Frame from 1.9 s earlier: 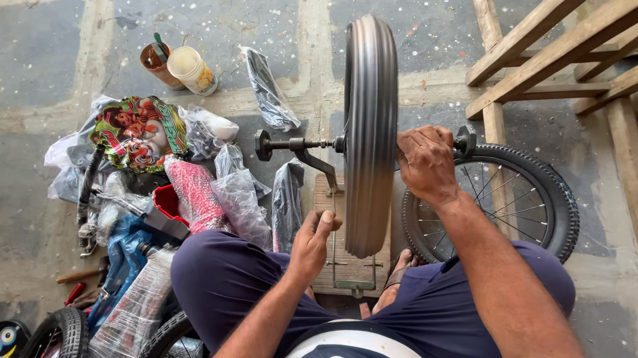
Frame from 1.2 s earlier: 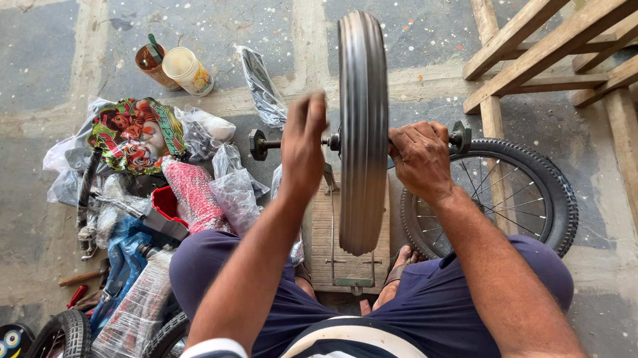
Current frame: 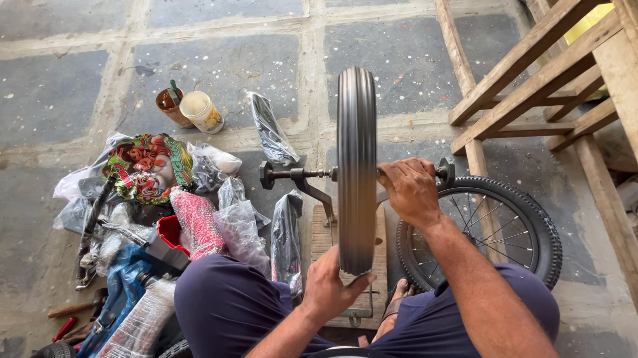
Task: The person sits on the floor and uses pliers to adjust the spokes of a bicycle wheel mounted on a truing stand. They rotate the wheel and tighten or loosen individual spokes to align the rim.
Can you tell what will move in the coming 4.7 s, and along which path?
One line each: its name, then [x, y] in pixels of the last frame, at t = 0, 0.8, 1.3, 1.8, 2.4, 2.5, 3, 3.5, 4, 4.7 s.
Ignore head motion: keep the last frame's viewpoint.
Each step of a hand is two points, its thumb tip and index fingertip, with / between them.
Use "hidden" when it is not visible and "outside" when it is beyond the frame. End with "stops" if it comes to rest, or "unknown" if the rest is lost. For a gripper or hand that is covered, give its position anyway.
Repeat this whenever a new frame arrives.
black bicycle wheel with knobby tire: [356, 173] [359, 174] [361, 175] [358, 173] [360, 177] [365, 179] [372, 169] [350, 173] [363, 169] [350, 177]
left hand: [372, 277]/[359, 250] [340, 270]/[339, 233] [325, 167]/[350, 141] [322, 244]/[324, 225] [345, 274]/[345, 239] [344, 275]/[344, 239] [349, 268]/[347, 231] [328, 204]/[326, 192] [331, 187]/[346, 165] [334, 261]/[340, 242]
right hand: [378, 176]/[379, 168] [382, 179]/[382, 169] [384, 179]/[384, 170] [381, 178]/[382, 169] [389, 190]/[384, 167] [388, 201]/[386, 170] [383, 216]/[387, 207] [369, 221]/[386, 206] [360, 206]/[376, 205] [357, 208]/[374, 203]

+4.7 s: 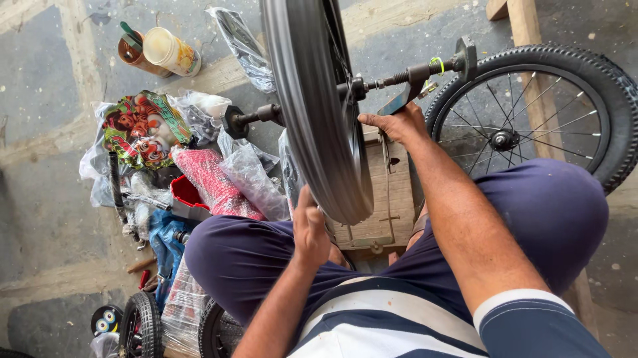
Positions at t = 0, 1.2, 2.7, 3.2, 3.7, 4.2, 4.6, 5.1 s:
black bicycle wheel with knobby tire: [319, 97] [314, 87] [302, 90] [302, 84] [306, 91] [313, 98] stops
small metal spoke wrench: [429, 88] [421, 90] [397, 99] hidden hidden hidden hidden hidden
left hand: [313, 211]/[328, 178] [330, 150]/[339, 144] [334, 139]/[336, 132] [273, 120]/[287, 110] [283, 189]/[314, 155] [304, 182]/[311, 172] [295, 185]/[302, 171] [305, 209]/[302, 171]
right hand: [360, 121]/[385, 106] [422, 94]/[423, 77] [402, 96]/[407, 87] [394, 130]/[389, 127] [362, 119]/[378, 110] [358, 119]/[380, 106] [358, 120]/[381, 109] [359, 121]/[382, 111]

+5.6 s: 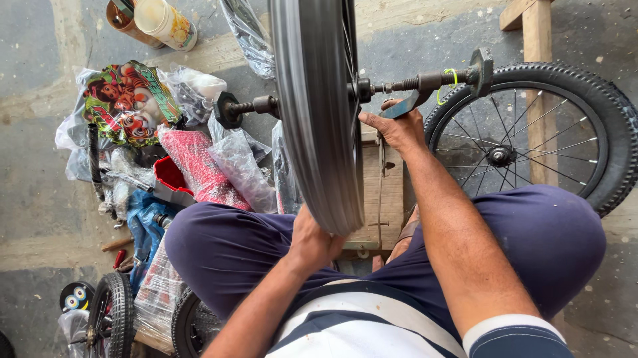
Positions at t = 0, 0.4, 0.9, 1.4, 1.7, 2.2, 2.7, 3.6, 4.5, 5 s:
black bicycle wheel with knobby tire: [319, 97] [318, 97] [314, 100] [436, 86] [385, 92] [361, 82] [421, 64] [294, 109] [310, 97] [363, 74]
left hand: [348, 225]/[346, 207] [346, 226]/[338, 206] [339, 240]/[315, 179] [358, 128]/[340, 116] [369, 116]/[353, 114] [358, 106]/[341, 108] [362, 106]/[345, 110] [365, 104]/[346, 103] [360, 101]/[341, 97] [361, 105]/[328, 108]
right hand: [359, 119]/[383, 109] [360, 118]/[385, 107] [360, 117]/[384, 107] [423, 145]/[439, 126] [443, 181]/[449, 164] [340, 224]/[362, 208] [424, 202]/[419, 192] [301, 221]/[346, 179] [314, 237]/[345, 210] [424, 161]/[431, 144]

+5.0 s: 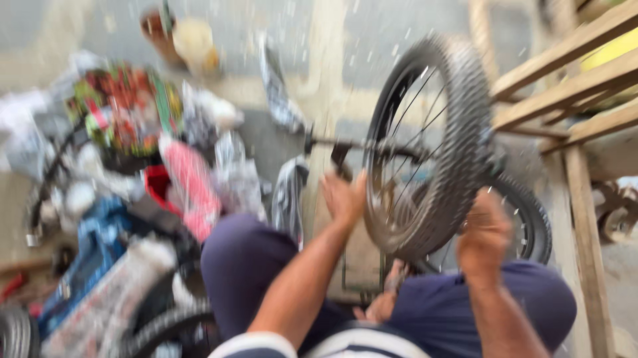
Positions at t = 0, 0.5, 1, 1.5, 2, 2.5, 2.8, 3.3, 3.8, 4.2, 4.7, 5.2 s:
black bicycle wheel with knobby tire: [424, 149] [414, 148] [430, 154] [441, 156] [433, 151] [435, 151] [435, 151] [438, 155] [434, 151] stops
left hand: [367, 174]/[335, 170] [392, 194]/[385, 165] [394, 191]/[388, 180] [398, 188]/[393, 181] [398, 185]/[394, 182] [399, 185]/[395, 179] [399, 184]/[391, 180] [388, 212]/[388, 210] [379, 208]/[387, 205] [381, 210]/[386, 203] [383, 213]/[385, 209] [381, 187]/[384, 180]
right hand: [464, 210]/[461, 202] [403, 221]/[405, 211] [401, 211]/[401, 199] [407, 206]/[404, 203] [395, 209]/[394, 204] [398, 204]/[397, 196] [401, 215]/[398, 202] [400, 213]/[399, 203] [397, 209]/[398, 196] [394, 210]/[395, 194] [398, 212]/[400, 196] [394, 210]/[401, 193]

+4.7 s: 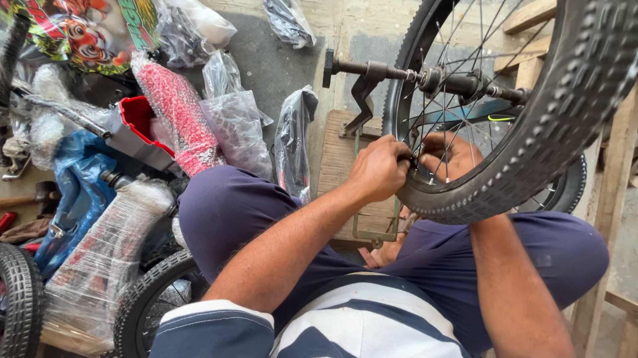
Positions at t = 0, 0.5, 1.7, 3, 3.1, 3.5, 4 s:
small metal spoke wrench: [415, 159] [421, 152] [431, 163] hidden hidden hidden hidden
left hand: [407, 163]/[409, 157] [406, 130]/[411, 121] [442, 152]/[442, 140] [445, 176]/[437, 153] [445, 175]/[438, 153] [451, 185]/[440, 162] [442, 185]/[452, 157]
right hand: [422, 160]/[426, 140] [420, 160]/[429, 137] [438, 164]/[437, 156] [417, 226]/[432, 204] [417, 227]/[431, 209] [425, 229]/[444, 201] [486, 202]/[480, 177]

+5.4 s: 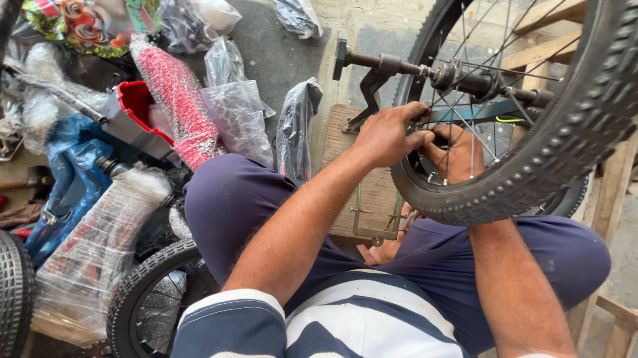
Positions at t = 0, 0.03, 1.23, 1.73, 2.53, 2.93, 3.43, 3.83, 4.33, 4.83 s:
left hand: [431, 137]/[426, 109] [431, 136]/[426, 109] [432, 138]/[425, 109] [430, 134]/[422, 109] [442, 144]/[433, 134] [447, 147]/[434, 134] [447, 145]/[434, 134] [444, 148]/[431, 123] stops
right hand: [421, 138]/[424, 133] [420, 139]/[423, 132] [424, 148]/[426, 125] [420, 156]/[428, 136] [434, 137]/[435, 128] [422, 145]/[428, 137] [420, 145]/[427, 139] [423, 139]/[423, 131] stops

